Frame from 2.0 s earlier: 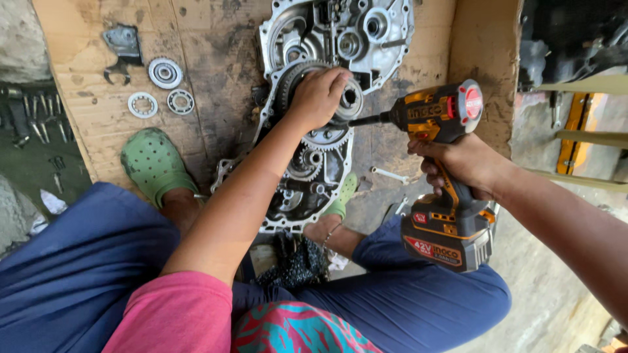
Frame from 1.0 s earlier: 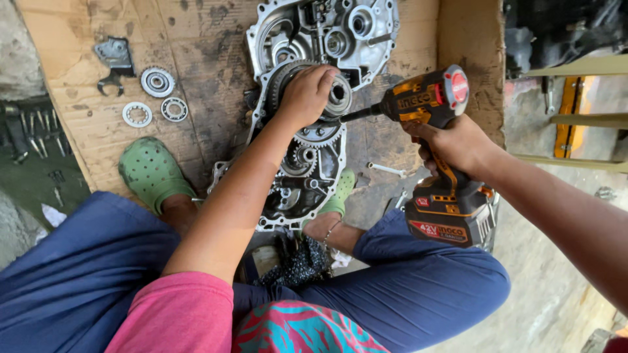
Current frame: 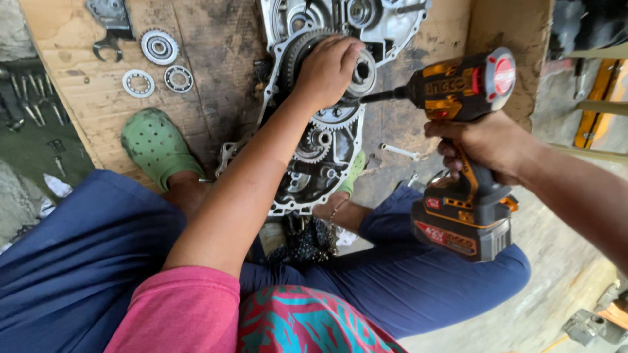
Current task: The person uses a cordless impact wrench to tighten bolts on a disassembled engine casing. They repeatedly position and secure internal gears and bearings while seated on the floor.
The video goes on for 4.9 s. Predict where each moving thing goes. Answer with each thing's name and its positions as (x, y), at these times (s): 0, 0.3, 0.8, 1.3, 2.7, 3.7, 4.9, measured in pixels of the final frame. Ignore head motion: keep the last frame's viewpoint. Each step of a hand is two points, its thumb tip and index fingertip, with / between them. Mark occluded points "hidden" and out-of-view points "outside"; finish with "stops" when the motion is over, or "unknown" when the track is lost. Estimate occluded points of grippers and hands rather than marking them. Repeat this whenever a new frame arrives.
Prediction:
orange and black cordless impact wrench: (461, 108) (465, 106) (466, 103) outside (589, 181) (601, 195) (454, 139)
socket extension bar with socket: (375, 97) (376, 98) (375, 97) (543, 54) (567, 80) (585, 77) (372, 119)
left hand: (358, 44)/(361, 42) (357, 48)/(360, 47) (357, 44)/(359, 43) (361, 33)/(362, 34) (350, 33)/(344, 8) (332, 67)/(323, 18) (307, 84)/(313, 44)
right hand: (424, 133)/(430, 133) (430, 134)/(437, 139) (447, 132)/(450, 137) (585, 145)/(588, 140) (556, 175)/(546, 163) (562, 188)/(555, 177) (430, 158)/(435, 163)

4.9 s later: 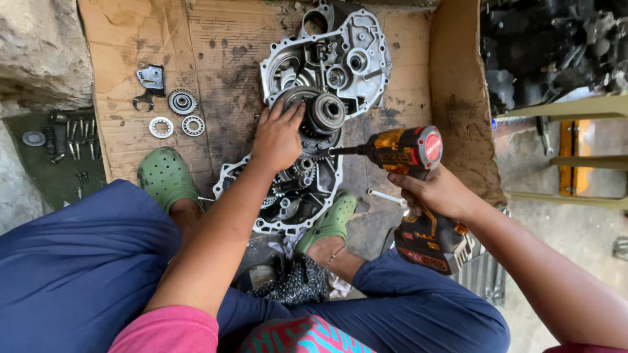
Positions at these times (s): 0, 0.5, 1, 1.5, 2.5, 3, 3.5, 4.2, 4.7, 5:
orange and black cordless impact wrench: (409, 164) (408, 149) (427, 154) (411, 135) (411, 148) (409, 143) (402, 144) (407, 165) (433, 166) (505, 163)
socket extension bar with socket: (343, 151) (336, 142) (350, 141) (338, 140) (337, 144) (338, 142) (338, 142) (337, 145) (351, 148) (421, 113)
left hand: (296, 132)/(300, 104) (300, 135)/(305, 106) (299, 137)/(305, 108) (300, 136)/(305, 108) (301, 139)/(307, 111) (301, 137)/(305, 111) (301, 136)/(305, 111) (301, 147)/(304, 121) (298, 146)/(302, 119) (296, 139)/(301, 115)
right hand: (393, 180)/(399, 186) (389, 163)/(390, 168) (412, 168)/(407, 173) (395, 153)/(393, 156) (388, 166)/(391, 169) (388, 163)/(388, 163) (382, 162)/(386, 165) (378, 174)/(384, 177) (411, 180)/(415, 180) (488, 181)/(490, 166)

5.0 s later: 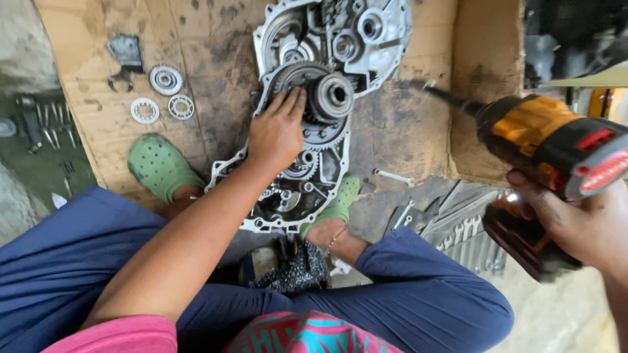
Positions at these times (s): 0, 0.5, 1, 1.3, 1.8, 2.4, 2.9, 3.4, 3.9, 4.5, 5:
orange and black cordless impact wrench: (545, 162) outside (614, 220) (582, 194) (564, 183) (482, 171) (453, 173) (464, 167) (552, 253) stops
socket extension bar with socket: (446, 96) outside (570, 124) (534, 127) (510, 133) (501, 110) (469, 116) (483, 110) (569, 159) stops
left hand: (296, 119)/(301, 91) (293, 97)/(300, 69) (297, 99)/(303, 67) (301, 100)/(308, 67) (292, 101)/(301, 71) (274, 114)/(282, 86) (275, 112)/(282, 86) (280, 107)/(288, 74) (326, 59)/(336, 10) (293, 110)/(292, 62) (273, 101)/(271, 55)
right hand: (520, 184)/(525, 165) (600, 189)/(599, 182) (546, 182)/(554, 176) (522, 168)/(527, 168) (514, 176)/(518, 167) (458, 153)/(464, 151) (430, 155)/(436, 152) (428, 177)/(450, 165) outside (467, 185)/(475, 146) (487, 189)/(492, 156)

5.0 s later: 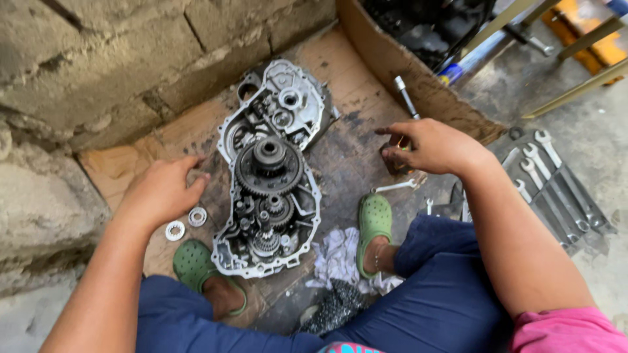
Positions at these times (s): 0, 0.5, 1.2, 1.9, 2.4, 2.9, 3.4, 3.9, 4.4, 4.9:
orange and black cordless impact wrench: (394, 155) (394, 155) (394, 155) (394, 155) (394, 155) (394, 155) (394, 155) (394, 155) (448, 119) (532, 96)
socket extension bar with socket: (406, 98) (406, 98) (406, 98) (406, 98) (406, 98) (406, 98) (406, 98) (406, 98) (419, 79) (343, 45)
left hand: (206, 178)/(201, 157) (194, 195)/(189, 174) (200, 192)/(196, 171) (202, 198)/(199, 173) (200, 203)/(195, 180) (209, 200)/(204, 177) (200, 210)/(194, 189) (200, 209)/(192, 186) (189, 208)/(183, 195) (216, 186)/(218, 165)
right hand: (384, 153)/(381, 131) (447, 150)/(446, 130) (392, 172)/(370, 153) (343, 155)/(345, 142) (343, 182)/(342, 179) (319, 136)/(277, 111) (424, 146)/(428, 137) (434, 178)/(455, 162) (404, 122)/(414, 116) (409, 90)/(405, 91)

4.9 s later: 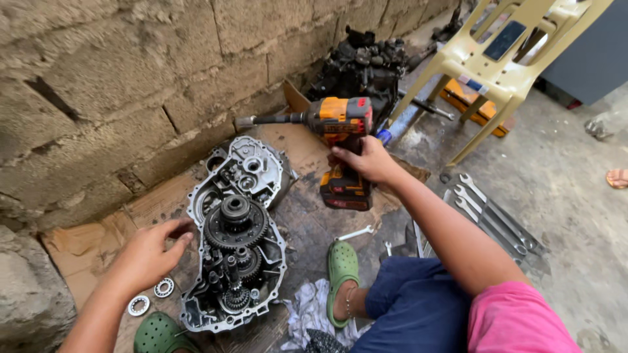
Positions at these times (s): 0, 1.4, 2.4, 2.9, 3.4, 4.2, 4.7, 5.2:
orange and black cordless impact wrench: (343, 129) (368, 123) (368, 119) (379, 117) (398, 127) (396, 145) (361, 173) (342, 183)
socket extension bar with socket: (271, 120) (284, 85) (292, 80) (305, 78) (329, 82) (352, 102) (273, 140) (266, 146)
left hand: (188, 239)/(189, 223) (237, 238)/(239, 224) (235, 241)/(236, 227) (240, 240)/(242, 226) (233, 231)/(230, 210) (209, 238)/(196, 231) (233, 267)/(227, 264) (234, 266)/(233, 262)
right hand: (336, 151)/(335, 152) (335, 132)/(338, 130) (345, 126)/(351, 120) (352, 121)/(353, 123) (365, 128)/(370, 125) (352, 166)/(348, 164) (362, 187)/(358, 185) (356, 202)/(351, 196)

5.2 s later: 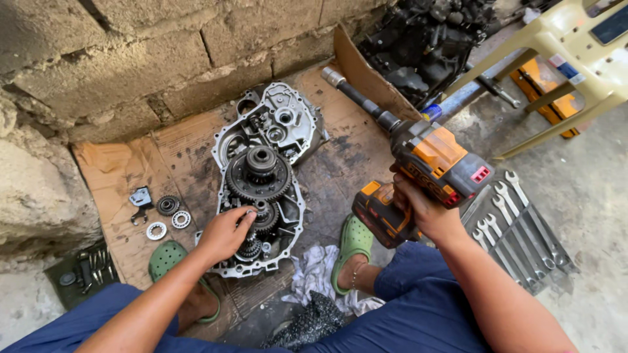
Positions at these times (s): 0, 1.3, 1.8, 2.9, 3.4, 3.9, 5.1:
orange and black cordless impact wrench: (432, 173) (434, 164) (434, 163) (410, 172) (414, 195) (457, 187) (349, 195)
socket extension bar with socket: (359, 99) (361, 93) (363, 96) (323, 132) (324, 182) (236, 139) (255, 200)
left hand: (253, 215)/(253, 210) (254, 214)/(253, 209) (255, 214)/(254, 209) (251, 202)/(245, 187) (331, 190)/(301, 181) (250, 142)/(227, 154) (258, 208)/(250, 210)
right hand: (399, 180)/(394, 171) (400, 173)/(395, 162) (400, 172)/(394, 162) (385, 189)/(374, 182) (397, 219)/(388, 210) (436, 207)/(412, 193) (329, 193)/(333, 188)

